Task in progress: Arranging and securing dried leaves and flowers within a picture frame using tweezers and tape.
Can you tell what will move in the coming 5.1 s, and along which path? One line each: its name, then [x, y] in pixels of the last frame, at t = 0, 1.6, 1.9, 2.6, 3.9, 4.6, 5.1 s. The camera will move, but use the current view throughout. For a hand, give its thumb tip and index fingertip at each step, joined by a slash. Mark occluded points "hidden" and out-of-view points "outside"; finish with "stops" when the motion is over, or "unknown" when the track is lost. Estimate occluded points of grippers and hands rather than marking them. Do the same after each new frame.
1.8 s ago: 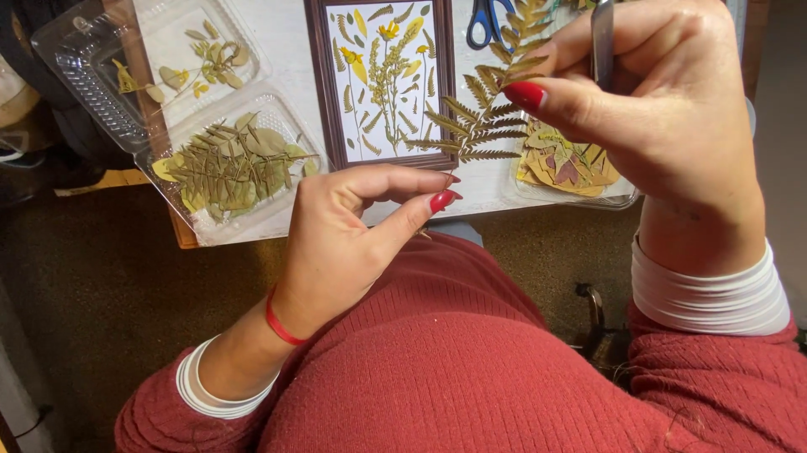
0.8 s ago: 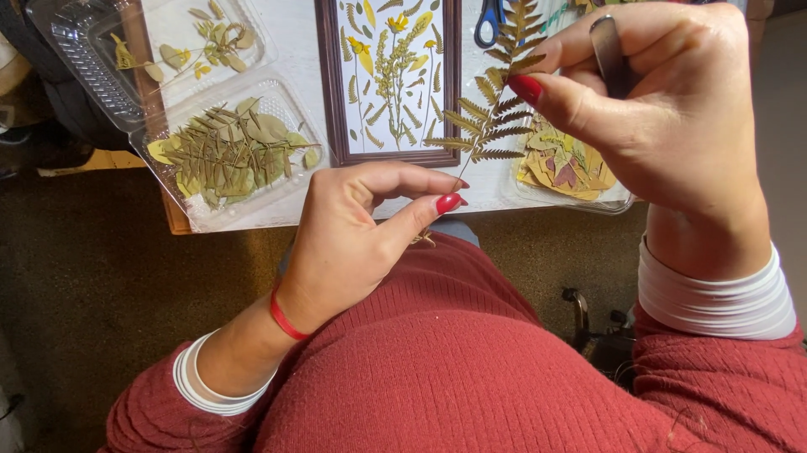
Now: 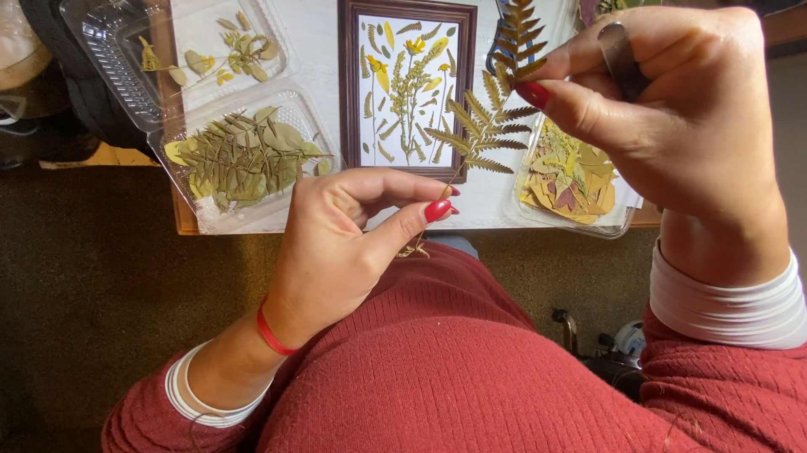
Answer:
metal tweezers: [622, 62] [529, 72] [499, 76] hidden hidden [397, 96] [394, 111]
small fern leaflet: [531, 68] [478, 86] [455, 90] [394, 130] [374, 142] [371, 141] [367, 144]
right hand: [531, 84]/[549, 81] [496, 88]/[492, 89] [473, 86]/[469, 94] [407, 129]/[402, 123] [390, 133]/[375, 125] [385, 127]/[395, 107] [377, 136]/[391, 120]

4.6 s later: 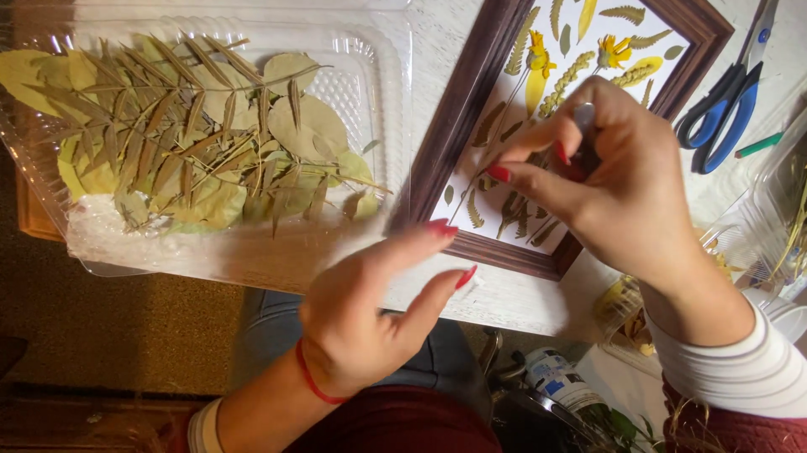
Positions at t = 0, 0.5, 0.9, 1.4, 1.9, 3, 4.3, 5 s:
metal tweezers: [584, 128] [548, 141] [559, 137] [665, 149] [592, 104] [617, 140] [520, 208] [514, 211]
small fern leaflet: [480, 174] [462, 166] [480, 159] [505, 150] stops
left hand: [454, 265]/[431, 216] [489, 273]/[478, 200] [488, 285]/[472, 210] [486, 297]/[470, 222] [485, 299]/[470, 219] [483, 296]/[460, 223] [477, 194]/[490, 161] [464, 210]/[496, 154]
right hand: [516, 162]/[572, 152] [484, 159]/[537, 158] [497, 154]/[539, 155] [744, 112]/[676, 149] [575, 119]/[596, 71] [580, 149]/[606, 133] [519, 189]/[533, 208] [513, 190]/[526, 212]

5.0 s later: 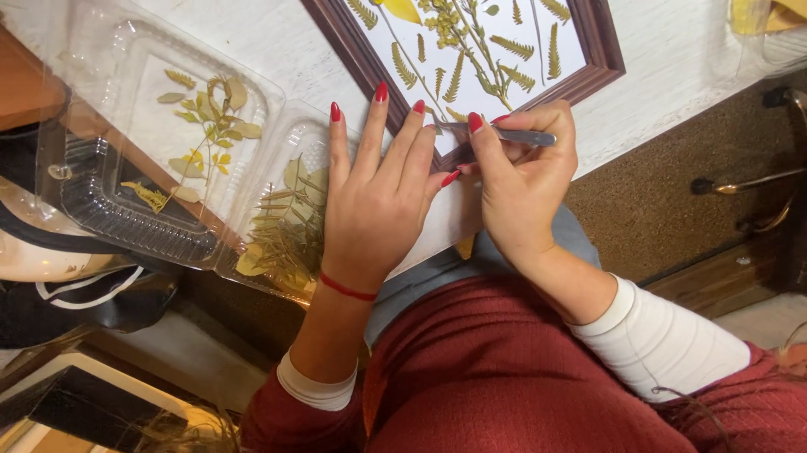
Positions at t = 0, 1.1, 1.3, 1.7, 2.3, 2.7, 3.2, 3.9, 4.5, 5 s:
metal tweezers: [497, 133] [496, 142] [527, 147] [631, 192] outside outside outside outside [750, 60] [600, 220]
small roll of white tape: hidden hidden hidden hidden hidden outside outside outside [506, 171] [520, 247]
left hand: [448, 178]/[425, 129] [443, 178]/[421, 129] [449, 184]/[422, 139] [448, 298]/[442, 283] [458, 269]/[443, 258] [467, 270]/[442, 262] [378, 264]/[363, 251] outside [516, 223]/[480, 146] [529, 298]/[511, 244]
right hand: [479, 122]/[510, 123] [479, 133]/[508, 135] [509, 137]/[545, 130] [641, 196]/[642, 167] outside outside outside outside [586, 108]/[553, 114] [531, 277]/[510, 225]

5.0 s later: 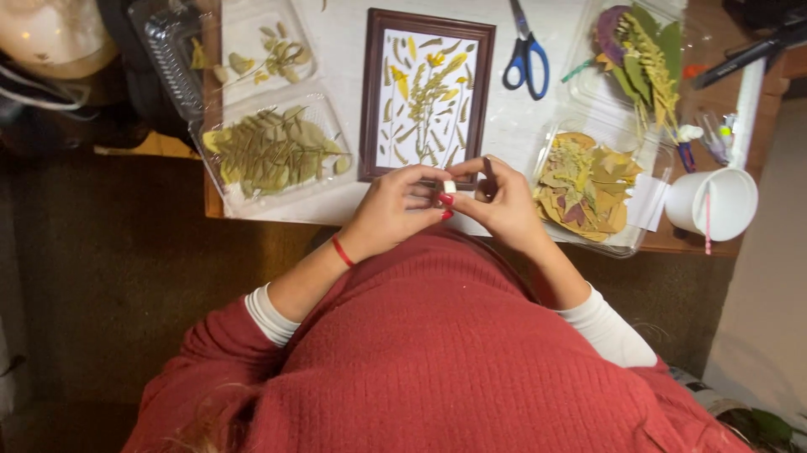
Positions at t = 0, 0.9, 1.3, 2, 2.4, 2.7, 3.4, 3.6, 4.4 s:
metal tweezers: [488, 176] hidden hidden [501, 206] [508, 200] [514, 195] [496, 190] [499, 189] hidden
small roll of white tape: [448, 190] [445, 218] [447, 218] [447, 217] [448, 216] [448, 214] [443, 209] [442, 206] [441, 196]
left hand: [441, 212]/[448, 177] [451, 226]/[443, 205] [451, 225]/[448, 204] [454, 227]/[460, 203] [454, 224]/[458, 201] [451, 222]/[457, 199] [437, 226]/[450, 200] [440, 224]/[448, 197] [441, 210]/[450, 183]
right hand: [449, 198]/[452, 169] [455, 226]/[467, 210] [456, 228]/[470, 207] [465, 212]/[472, 206] [464, 208]/[471, 202] [471, 201]/[479, 198] [463, 203]/[466, 202] [463, 200]/[467, 199] [511, 111]/[514, 71]

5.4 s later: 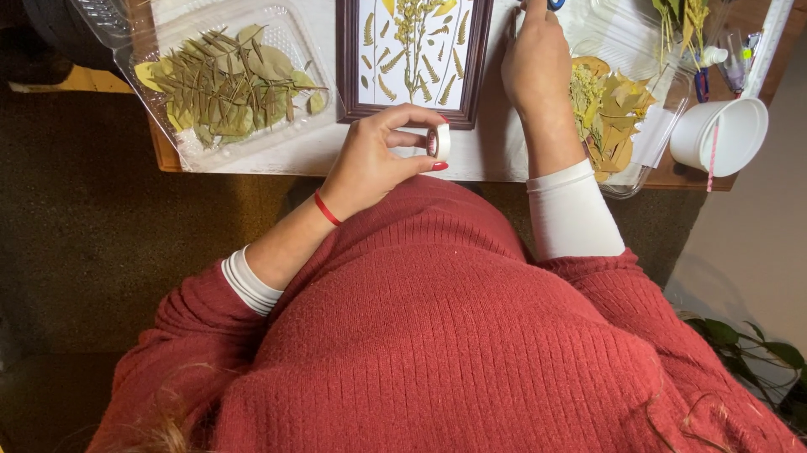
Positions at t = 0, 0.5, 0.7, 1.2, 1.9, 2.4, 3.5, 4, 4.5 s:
small roll of white tape: [438, 142] [415, 141] [411, 141] [418, 174] [427, 189] [421, 151] [402, 150] [383, 154] [389, 150]
blue-handled scissors: [545, 4] [551, 42] [554, 61] [564, 120] [545, 155] [543, 136] hidden hidden hidden
left hand: [437, 164]/[443, 127] [415, 164]/[418, 122] [410, 167]/[414, 124] [406, 191]/[414, 150] [420, 210]/[426, 171] [415, 177]/[419, 132] [399, 173]/[398, 132] [384, 176]/[377, 137] [388, 171]/[382, 133]

